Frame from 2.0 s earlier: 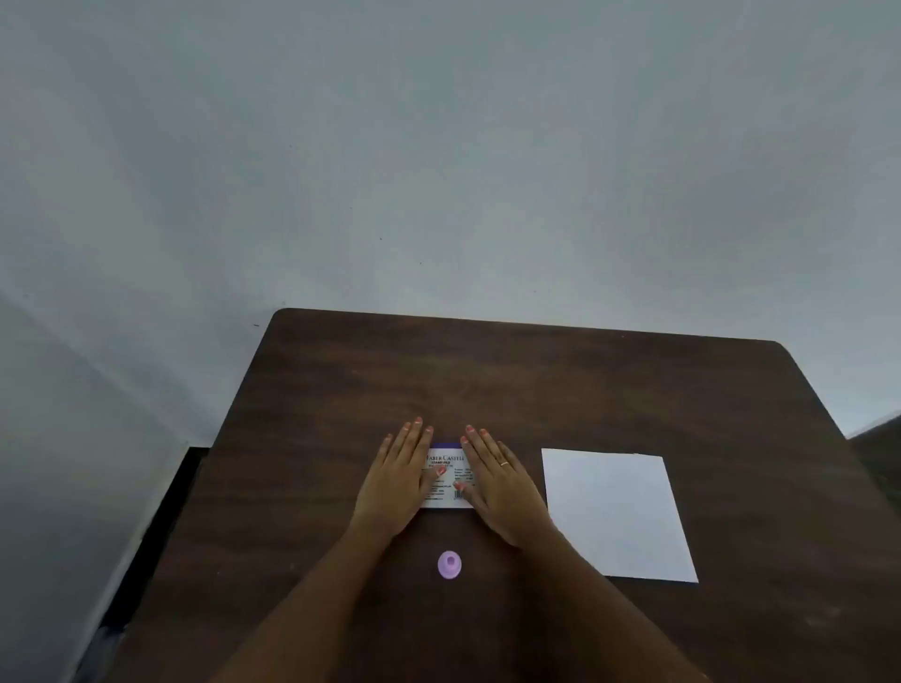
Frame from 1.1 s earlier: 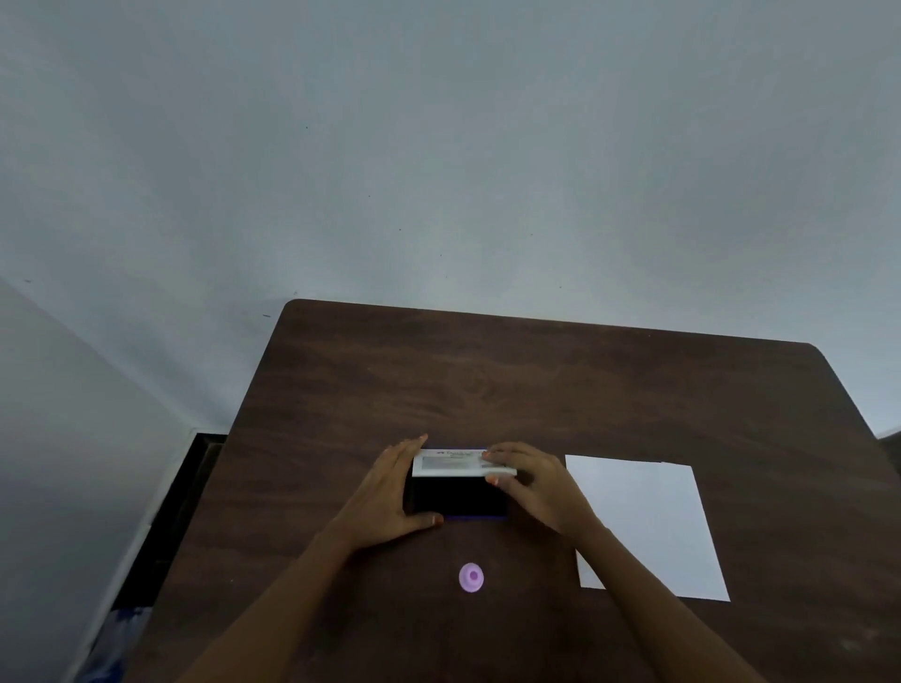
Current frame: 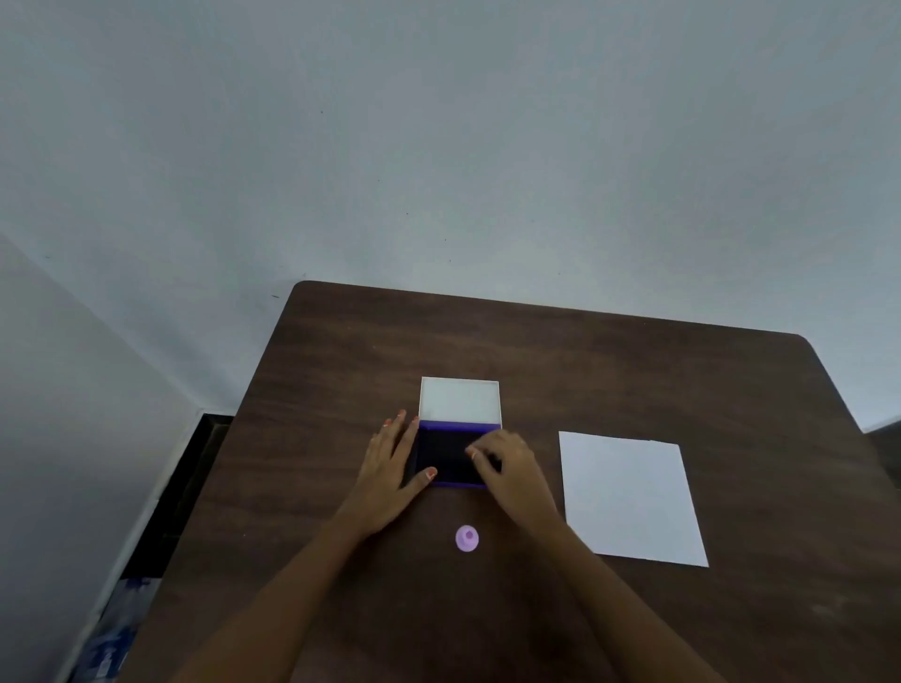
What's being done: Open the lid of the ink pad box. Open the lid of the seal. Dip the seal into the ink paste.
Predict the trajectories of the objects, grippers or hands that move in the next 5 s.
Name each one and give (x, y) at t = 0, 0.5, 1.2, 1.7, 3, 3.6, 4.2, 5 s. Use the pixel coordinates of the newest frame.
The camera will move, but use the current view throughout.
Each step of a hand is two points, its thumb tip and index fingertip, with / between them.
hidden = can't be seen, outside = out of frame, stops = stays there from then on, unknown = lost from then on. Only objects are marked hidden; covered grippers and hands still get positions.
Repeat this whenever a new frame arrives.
small pink seal stamp: (467, 538) (471, 540) (506, 526) (539, 501) (435, 441) (434, 442) (492, 426) (619, 455)
round seal cap with yellow face: hidden hidden (488, 523) (461, 537) stops
left hand: (434, 469)/(414, 411) (443, 553)/(447, 516) (491, 529)/(485, 510) (469, 546)/(471, 516) (449, 482)/(416, 418) (447, 484)/(420, 423) (443, 466)/(407, 411) (581, 493)/(566, 428)
right hand: (473, 453)/(468, 448) (466, 539)/(462, 526) (498, 526)/(492, 510) (532, 509)/(524, 500) (435, 435)/(438, 424) (432, 438)/(434, 423) (497, 428)/(493, 423) (617, 445)/(624, 447)

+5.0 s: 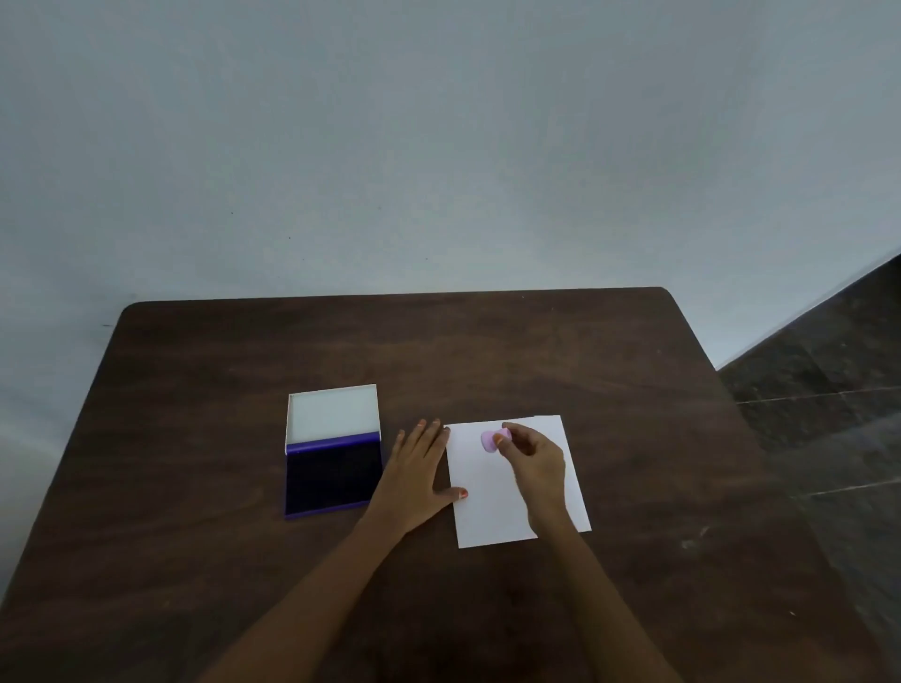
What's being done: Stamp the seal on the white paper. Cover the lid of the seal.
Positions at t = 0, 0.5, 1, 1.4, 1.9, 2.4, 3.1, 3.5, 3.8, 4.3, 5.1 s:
small pink seal stamp: (493, 441) (461, 432) (459, 435) (455, 438) (458, 435) (489, 425) (499, 429) (457, 474) (410, 534) (393, 544) (362, 545)
left hand: (467, 484)/(448, 420) (466, 491)/(444, 422) (467, 490)/(446, 422) (462, 492)/(442, 425) (467, 490)/(446, 422) (466, 490)/(444, 421) (464, 483)/(440, 419) (391, 491)/(392, 461) (375, 575)/(362, 509) (351, 559)/(354, 546) (349, 559)/(360, 539)
right hand: (491, 431)/(498, 431) (458, 428)/(465, 423) (453, 432)/(460, 423) (449, 436)/(454, 430) (452, 434)/(458, 429) (487, 421)/(490, 428) (502, 427)/(495, 425) (465, 467)/(459, 468) (410, 530)/(412, 519) (394, 543)/(397, 529) (350, 545)/(350, 543)

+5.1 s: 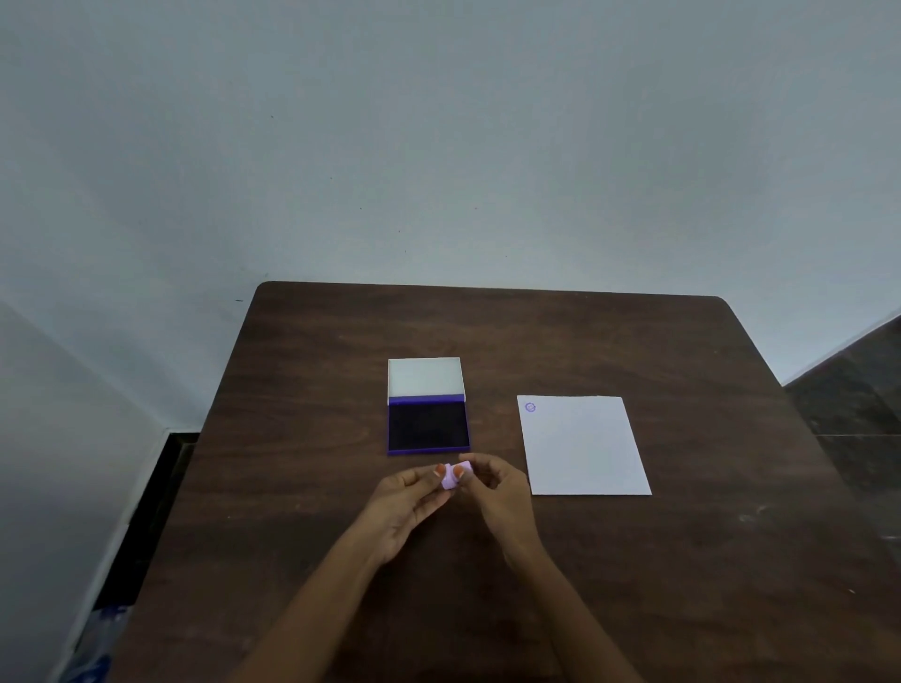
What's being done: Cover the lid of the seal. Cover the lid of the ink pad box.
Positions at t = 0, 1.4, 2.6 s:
small pink seal stamp: (458, 473) (439, 486) (439, 486)
left hand: (451, 478)/(456, 469) (375, 399)/(372, 384) (396, 399)/(391, 394)
right hand: (451, 467)/(452, 465) (483, 390)/(477, 394) (464, 396)/(463, 394)

